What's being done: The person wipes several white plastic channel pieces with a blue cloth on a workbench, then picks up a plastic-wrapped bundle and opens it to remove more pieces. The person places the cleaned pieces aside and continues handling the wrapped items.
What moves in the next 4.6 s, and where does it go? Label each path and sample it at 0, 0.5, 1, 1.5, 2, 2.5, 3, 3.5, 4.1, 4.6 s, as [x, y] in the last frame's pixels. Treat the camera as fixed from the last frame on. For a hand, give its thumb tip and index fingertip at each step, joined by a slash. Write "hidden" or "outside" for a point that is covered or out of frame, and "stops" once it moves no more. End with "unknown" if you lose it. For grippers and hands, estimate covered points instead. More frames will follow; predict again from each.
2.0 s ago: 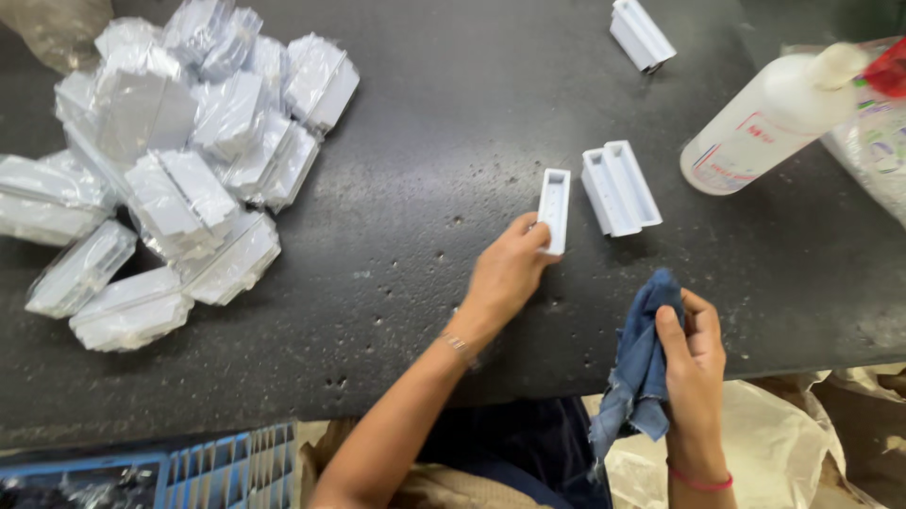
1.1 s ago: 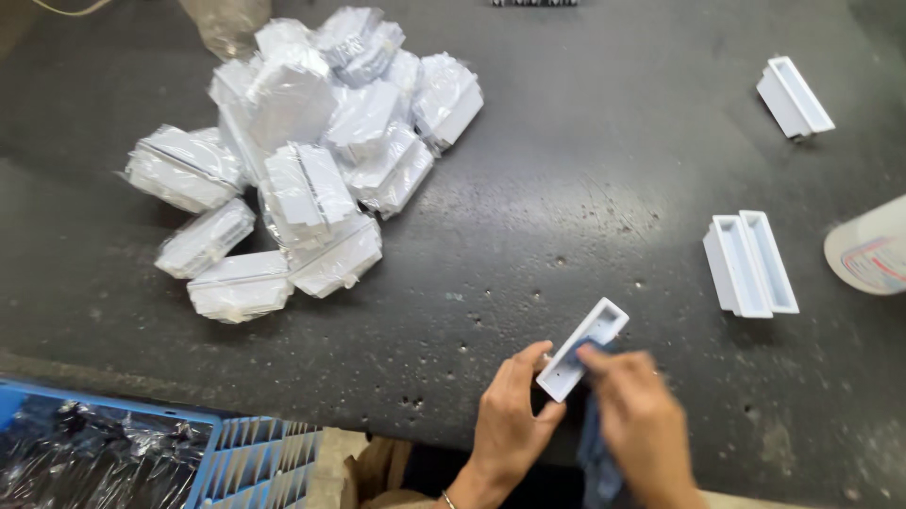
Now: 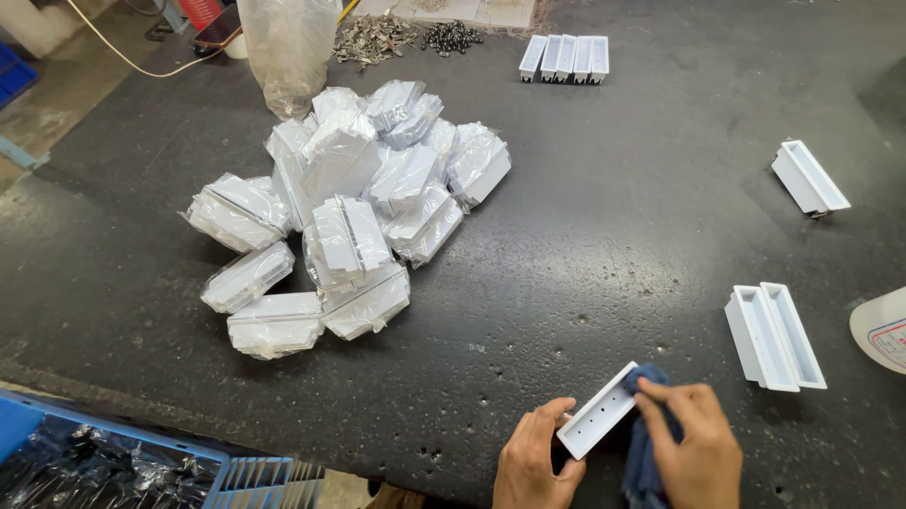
blue cloth: [643, 445] [618, 465] [668, 493] outside outside outside [665, 502] [593, 479] [587, 500] [623, 464]
left hand: [573, 455]/[567, 400] [573, 451]/[566, 400] [604, 488]/[566, 409] [599, 491]/[592, 491] [596, 488]/[593, 492] outside [582, 465]/[558, 417] [557, 445]/[547, 415] [553, 449]/[544, 419] [553, 458]/[527, 392]
right hand: [642, 407]/[647, 386] [616, 427]/[619, 405] [685, 456]/[672, 428] outside outside outside [670, 446]/[682, 418] [601, 446]/[591, 404] [608, 449]/[586, 405] [635, 400]/[618, 368]

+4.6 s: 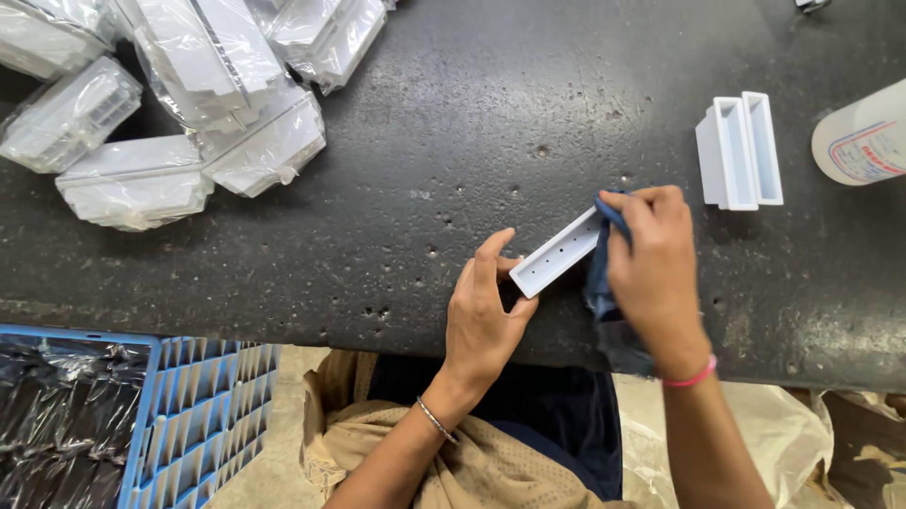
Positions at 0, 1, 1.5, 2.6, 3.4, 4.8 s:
blue cloth: [603, 290] [539, 295] [565, 303] [630, 331] [630, 334] [597, 309]
white plastic channel piece: [561, 250] [573, 242] [570, 249] [545, 242] [543, 229] [557, 228]
left hand: [531, 294]/[505, 230] [529, 289]/[503, 226] [534, 293]/[508, 226] [486, 252]/[508, 218] [514, 184]/[513, 147] [546, 170]/[561, 155]
right hand: [619, 227]/[605, 196] [549, 307]/[519, 279] [583, 331]/[545, 293] [636, 299]/[611, 265] [623, 296]/[611, 258] [598, 239]/[577, 209]

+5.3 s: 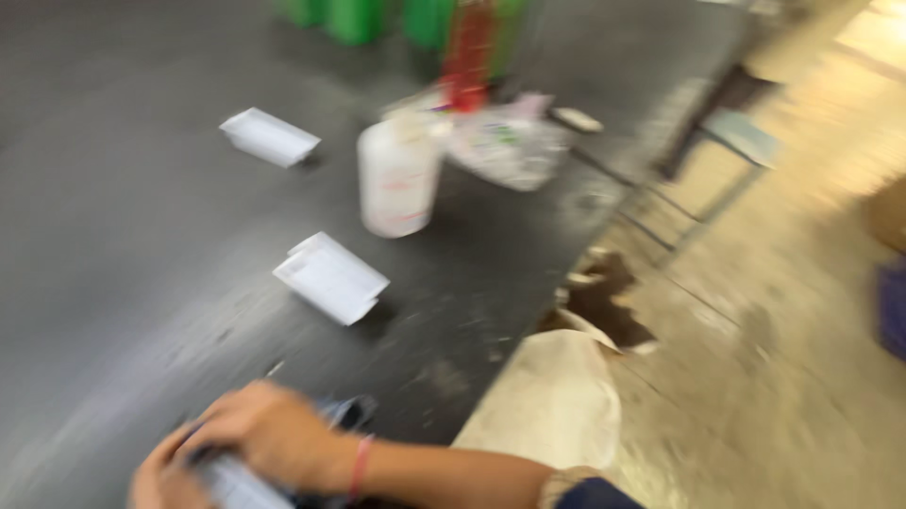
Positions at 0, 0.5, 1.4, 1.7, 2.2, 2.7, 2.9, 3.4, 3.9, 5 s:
blue cloth: [343, 418] [405, 455] [317, 452] outside [431, 504] [420, 484] [396, 484] outside outside outside
white plastic channel piece: [238, 484] [224, 456] [267, 448] [265, 453] [302, 498] [327, 499] [330, 501] [335, 485] [332, 486] [330, 491]
left hand: [196, 459]/[190, 415] [196, 445]/[187, 409] [208, 425]/[212, 399] [210, 429]/[215, 403] [227, 500]/[224, 480] outside [304, 482]/[293, 468] [315, 458]/[303, 451] [305, 454]/[296, 443] [302, 461]/[294, 450]
right hand: [217, 449]/[192, 454] [288, 487]/[279, 483] [255, 400]/[214, 406] [327, 463]/[280, 476] [394, 458]/[367, 446] [390, 436]/[367, 423] [369, 435]/[342, 420] [383, 500]/[334, 495] [375, 496]/[331, 501] outside

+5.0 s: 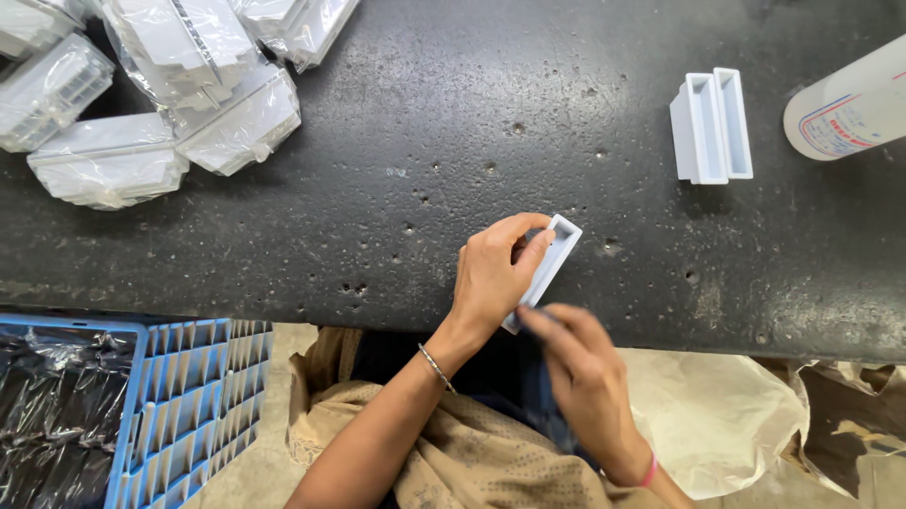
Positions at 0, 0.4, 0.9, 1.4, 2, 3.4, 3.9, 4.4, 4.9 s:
blue cloth: [538, 385] [588, 396] [567, 355] [571, 339] [565, 397] [607, 407] [667, 302] [664, 305] [640, 296]
white plastic channel piece: [542, 271] [541, 274] [545, 271] [543, 269] [546, 268] [550, 268] [549, 234] [525, 162] [514, 148]
left hand: [549, 234]/[545, 221] [542, 228]/[538, 220] [547, 237]/[545, 223] [548, 236]/[546, 222] [547, 237]/[546, 223] [545, 226]/[540, 210] [522, 275]/[502, 223] [498, 215]/[489, 152] [497, 195]/[485, 164]
right hand: [551, 343]/[529, 312] [586, 336]/[566, 307] [576, 321]/[544, 280] [582, 304]/[551, 266] [550, 361]/[519, 332] [593, 355]/[569, 332] [689, 251]/[687, 226] [687, 253]/[686, 231] [659, 249]/[661, 225]

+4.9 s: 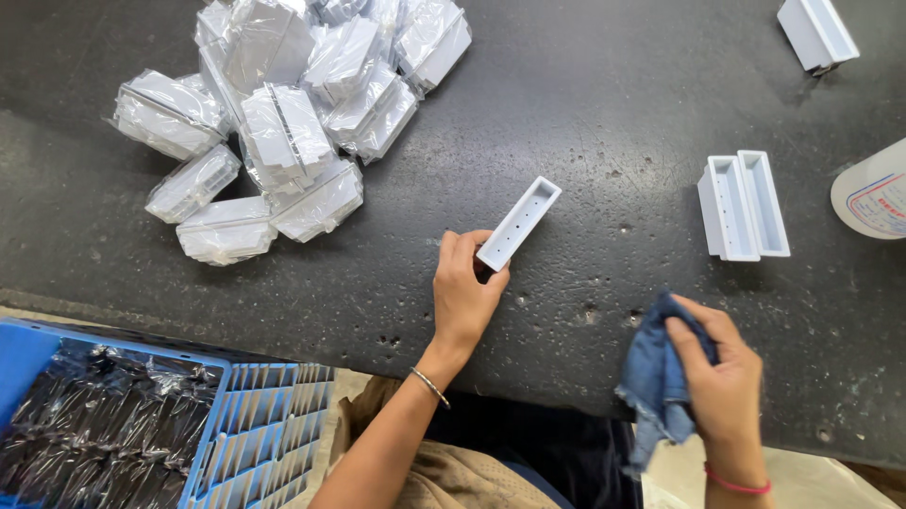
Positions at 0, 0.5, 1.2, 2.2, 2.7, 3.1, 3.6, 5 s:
blue cloth: [655, 375] [549, 289] [530, 343] [624, 279] [811, 293] [764, 274] [609, 276] [584, 316]
white plastic channel piece: [518, 223] [512, 217] [512, 215] [533, 114] [534, 99] stops
white plastic channel piece: [728, 208] [728, 208] [728, 208] [728, 208] [728, 208] [617, 228] [566, 223] [539, 225]
left hand: [504, 266]/[491, 237] [499, 258]/[484, 237] [493, 257]/[481, 237] [529, 144]/[504, 140] [709, 224]/[679, 224] [603, 231]/[587, 229] [577, 206]/[577, 199] [548, 213]/[556, 210]
right hand: [673, 325]/[675, 300] [540, 224]/[528, 198] [508, 280]/[485, 254] [628, 215]/[627, 197] outside/[893, 219] [826, 200]/[810, 183] [609, 212]/[610, 185] [598, 262]/[591, 232]

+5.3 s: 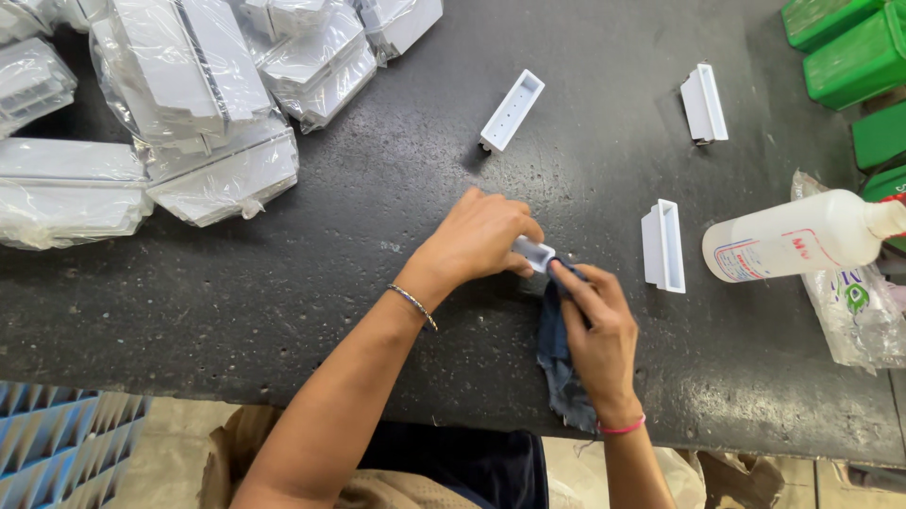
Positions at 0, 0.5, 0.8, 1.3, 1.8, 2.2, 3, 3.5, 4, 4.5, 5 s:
blue cloth: [558, 346] [557, 363] [568, 360] [541, 360] [544, 302] [546, 327] [542, 288] [537, 395] [573, 348] [560, 346] [575, 381]
left hand: [525, 275]/[532, 244] [526, 275]/[540, 249] [527, 256]/[554, 232] [516, 187]/[516, 185] [517, 184]/[517, 185] [517, 187]/[520, 188] [520, 184]/[520, 184] [525, 193]/[524, 187] [528, 266]/[543, 243] [536, 270]/[543, 243] [534, 270]/[541, 230]
right hand: [567, 292]/[561, 261] [560, 314]/[551, 282] [577, 309]/[574, 278] [543, 309]/[528, 279] [544, 231]/[535, 202] [544, 256]/[535, 230] [544, 212]/[536, 187] [541, 347]/[526, 314] [591, 295]/[587, 262] [575, 289]/[565, 253] [575, 325]/[565, 295]

